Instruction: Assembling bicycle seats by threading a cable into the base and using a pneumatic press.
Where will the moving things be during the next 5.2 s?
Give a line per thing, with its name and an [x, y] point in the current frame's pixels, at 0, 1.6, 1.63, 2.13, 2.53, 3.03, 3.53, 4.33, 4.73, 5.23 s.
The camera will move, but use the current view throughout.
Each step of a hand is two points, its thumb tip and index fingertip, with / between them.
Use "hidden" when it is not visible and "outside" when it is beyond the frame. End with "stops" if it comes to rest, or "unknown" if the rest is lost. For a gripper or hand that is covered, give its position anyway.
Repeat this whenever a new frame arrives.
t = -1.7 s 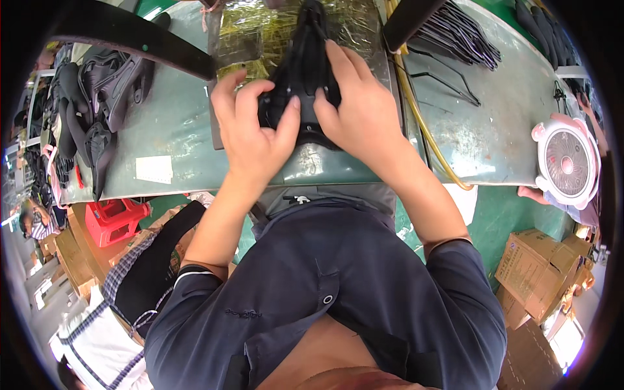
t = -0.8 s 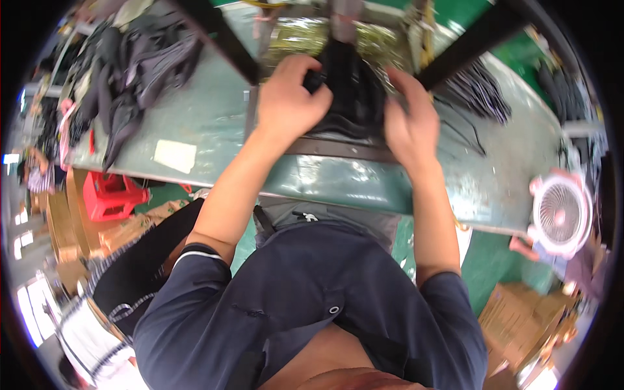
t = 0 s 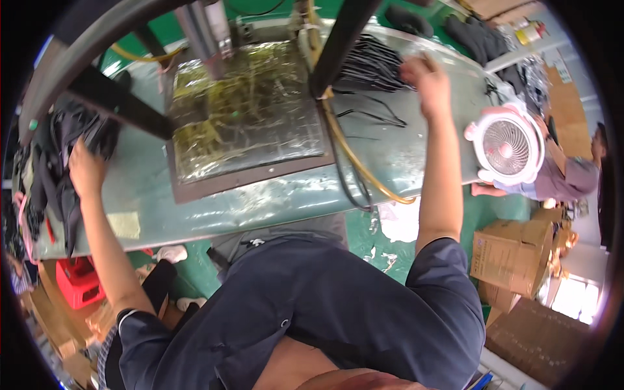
black bicycle saddle: [86, 132] [250, 174] [249, 174] [248, 178] [241, 180] [246, 144] [234, 119] [246, 122] [355, 194] hidden
black bicycle saddle: hidden hidden hidden hidden [86, 167] [86, 167] [86, 167] [86, 167] [86, 167] [79, 149]
bent black metal rail: [372, 108] [268, 186] [267, 186] [261, 188] [252, 186] [251, 130] [232, 106] [245, 109] [357, 165] hidden
left hand: [89, 154]/[79, 136] [175, 154]/[192, 142] [177, 154]/[193, 143] [178, 154]/[195, 145] [187, 150]/[204, 143] [238, 165]/[212, 138] [231, 128]/[220, 137] [225, 113]/[214, 107] [243, 157]/[248, 148] [107, 157]/[79, 164]
right hand: [410, 61]/[411, 58] [267, 178]/[262, 170] [266, 178]/[261, 170] [258, 181]/[254, 171] [249, 179]/[244, 170] [254, 155]/[269, 108] [249, 134]/[254, 102] [274, 117]/[281, 89] [346, 147]/[350, 120] [398, 63]/[401, 52]

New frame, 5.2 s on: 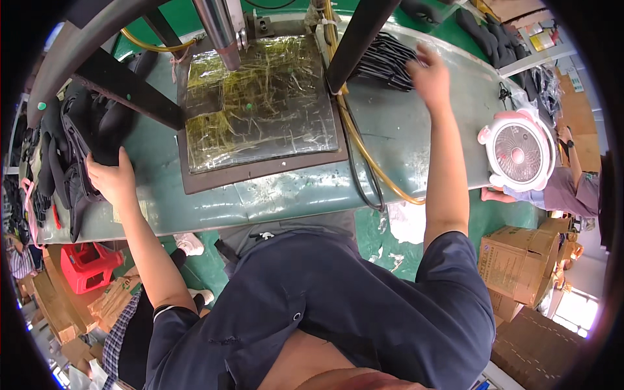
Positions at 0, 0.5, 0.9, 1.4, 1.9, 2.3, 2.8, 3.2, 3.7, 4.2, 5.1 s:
black bicycle saddle: [90, 136] [145, 183] [247, 162] [256, 160] [257, 164] [258, 169] [264, 174] [263, 177] [259, 175] [264, 124] [255, 121]
bent black metal rail: hidden hidden hidden hidden hidden [446, 76] [290, 182] [280, 185] [271, 177] [262, 111] [256, 104]
left hand: [117, 145]/[89, 151] [167, 218]/[152, 223] [246, 207]/[250, 201] [214, 160]/[203, 144] [224, 151]/[203, 129] [229, 154]/[208, 134] [207, 147]/[219, 136] [204, 149]/[219, 139] [224, 151]/[223, 137] [252, 142]/[238, 137] [235, 119]/[226, 102]
right hand: [413, 62]/[417, 51] [396, 83]/[393, 59] [389, 77]/[383, 62] [402, 127]/[397, 95] [435, 103]/[424, 81] [454, 109]/[459, 88] [300, 174]/[295, 161] [285, 176]/[282, 166] [266, 167]/[268, 158] [272, 140]/[280, 104] [304, 110]/[299, 76]

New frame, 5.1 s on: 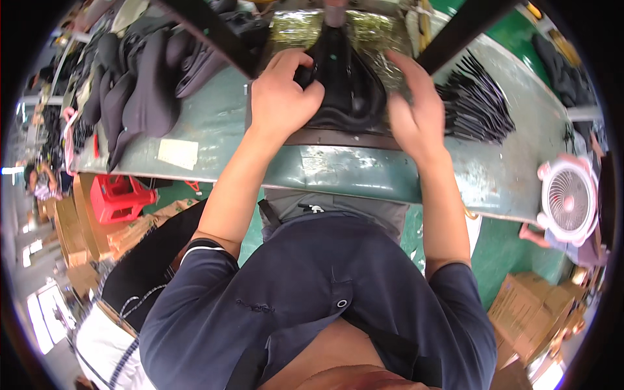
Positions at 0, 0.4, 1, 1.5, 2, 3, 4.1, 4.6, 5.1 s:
black bicycle saddle: [341, 86] [508, 140] hidden hidden hidden hidden hidden hidden hidden
black bicycle saddle: [152, 93] [152, 93] [151, 101] [306, 139] [337, 135] [340, 144] [327, 59] [346, 79] [505, 129]
bent black metal rail: hidden hidden hidden hidden [504, 126] [342, 154] [332, 43] [343, 65] hidden
left hand: [313, 82]/[306, 63] [232, 80]/[230, 69] [169, 68]/[127, 78] [340, 154]/[344, 130] [306, 114]/[293, 87] [285, 100]/[298, 94] [319, 62]/[308, 68] [324, 81]/[313, 60] [188, 95]/[171, 83]
right hand: [388, 89]/[389, 55] [453, 130]/[463, 117] [493, 137]/[490, 111] [505, 133]/[498, 112] [492, 137]/[504, 107] [345, 147]/[344, 136] [341, 65]/[350, 41] [362, 77]/[380, 49] [452, 130]/[464, 121]

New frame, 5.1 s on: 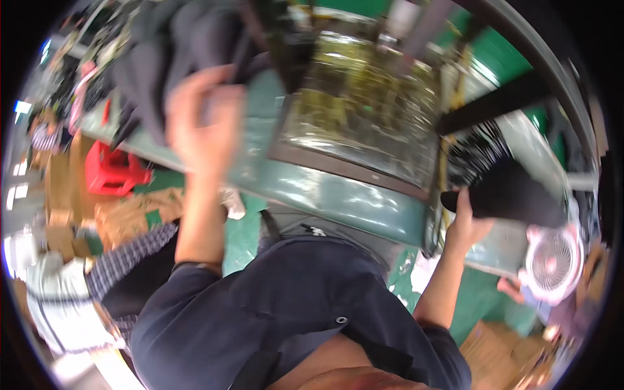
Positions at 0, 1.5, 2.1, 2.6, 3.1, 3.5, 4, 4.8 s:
black bicycle saddle: hidden [349, 155] [359, 163] [378, 181] [375, 194] [374, 191] [386, 180] [372, 116]
bent black metal rail: hidden [512, 189] [452, 208] [388, 202] [377, 207] [375, 205] [394, 174] [381, 96]
left hand: [227, 100]/[212, 81] [328, 126]/[338, 88] [333, 126]/[335, 110] [342, 133]/[348, 129] [336, 133]/[352, 135] [339, 136]/[352, 137] [358, 172]/[355, 141] [364, 114]/[349, 116]
right hand: [463, 188]/[474, 181] [514, 208]/[519, 210] [441, 233]/[463, 206] [403, 201]/[402, 189] [387, 199]/[382, 187] [381, 201]/[380, 191] [392, 167]/[398, 149] [384, 125]/[397, 105]

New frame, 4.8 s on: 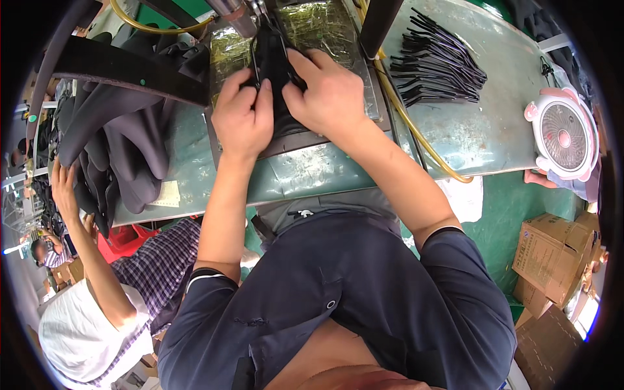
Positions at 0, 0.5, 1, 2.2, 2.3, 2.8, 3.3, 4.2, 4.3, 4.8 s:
black bicycle saddle: [275, 78] [273, 84] [402, 128] hidden hidden hidden hidden hidden hidden hidden
black bicycle saddle: hidden hidden hidden [260, 142] [262, 141] [291, 149] [303, 140] [302, 145] stops
bent black metal rail: [272, 57] [269, 69] [387, 94] hidden hidden hidden hidden hidden hidden hidden
bent black metal rail: hidden hidden hidden hidden hidden [456, 94] [339, 137] [307, 162] [304, 162] [310, 156]
left hand: [266, 81]/[257, 91] [265, 79]/[239, 64] [237, 114]/[245, 99] [316, 149]/[321, 114] [315, 146]/[313, 106] [273, 134]/[252, 106] [254, 118]/[246, 106] [231, 119]/[243, 107] stops
right hand: [291, 79]/[290, 54] [279, 65]/[305, 31] [384, 99]/[386, 78] [465, 95]/[455, 71] [473, 99]/[464, 77] [491, 98]/[482, 74] [357, 159]/[344, 117] [316, 148]/[301, 139] [311, 149]/[299, 140] [315, 146]/[304, 135]

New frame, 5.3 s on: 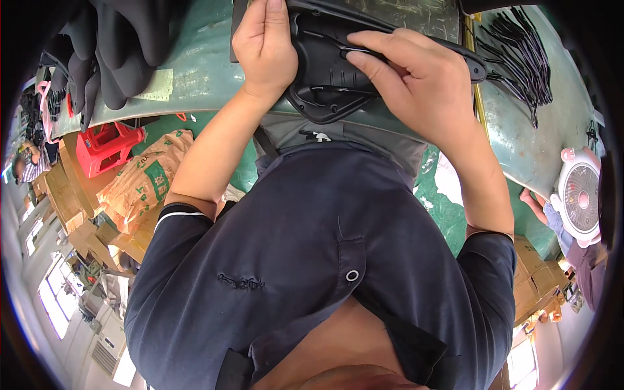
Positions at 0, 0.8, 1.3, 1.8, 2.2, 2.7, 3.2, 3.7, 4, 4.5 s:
black bicycle saddle: [353, 60] [356, 37] outside outside [514, 120] hidden hidden hidden hidden hidden
black bicycle saddle: hidden hidden hidden hidden hidden [125, 21] [264, 79] [271, 87] [371, 89] [377, 102]
bent black metal rail: [353, 70] [358, 28] outside outside [522, 86] hidden hidden hidden hidden hidden
bent black metal rail: hidden hidden hidden hidden hidden hidden hidden [531, 140] [427, 114] [389, 126]
left hand: outside [325, 18]/outside outside outside [352, 7]/outside [164, 30]/[108, 32] [270, 103]/[329, 46] [236, 62]/[214, 29] [323, 43]/[309, 17] [288, 31]/[310, 25]
right hand: [355, 58]/[354, 39] [353, 6]/outside outside outside [489, 81]/[496, 61] [545, 72]/[550, 56] [532, 120]/[539, 91] [513, 154]/[545, 129] [428, 147]/[450, 99] [406, 117]/[401, 101]

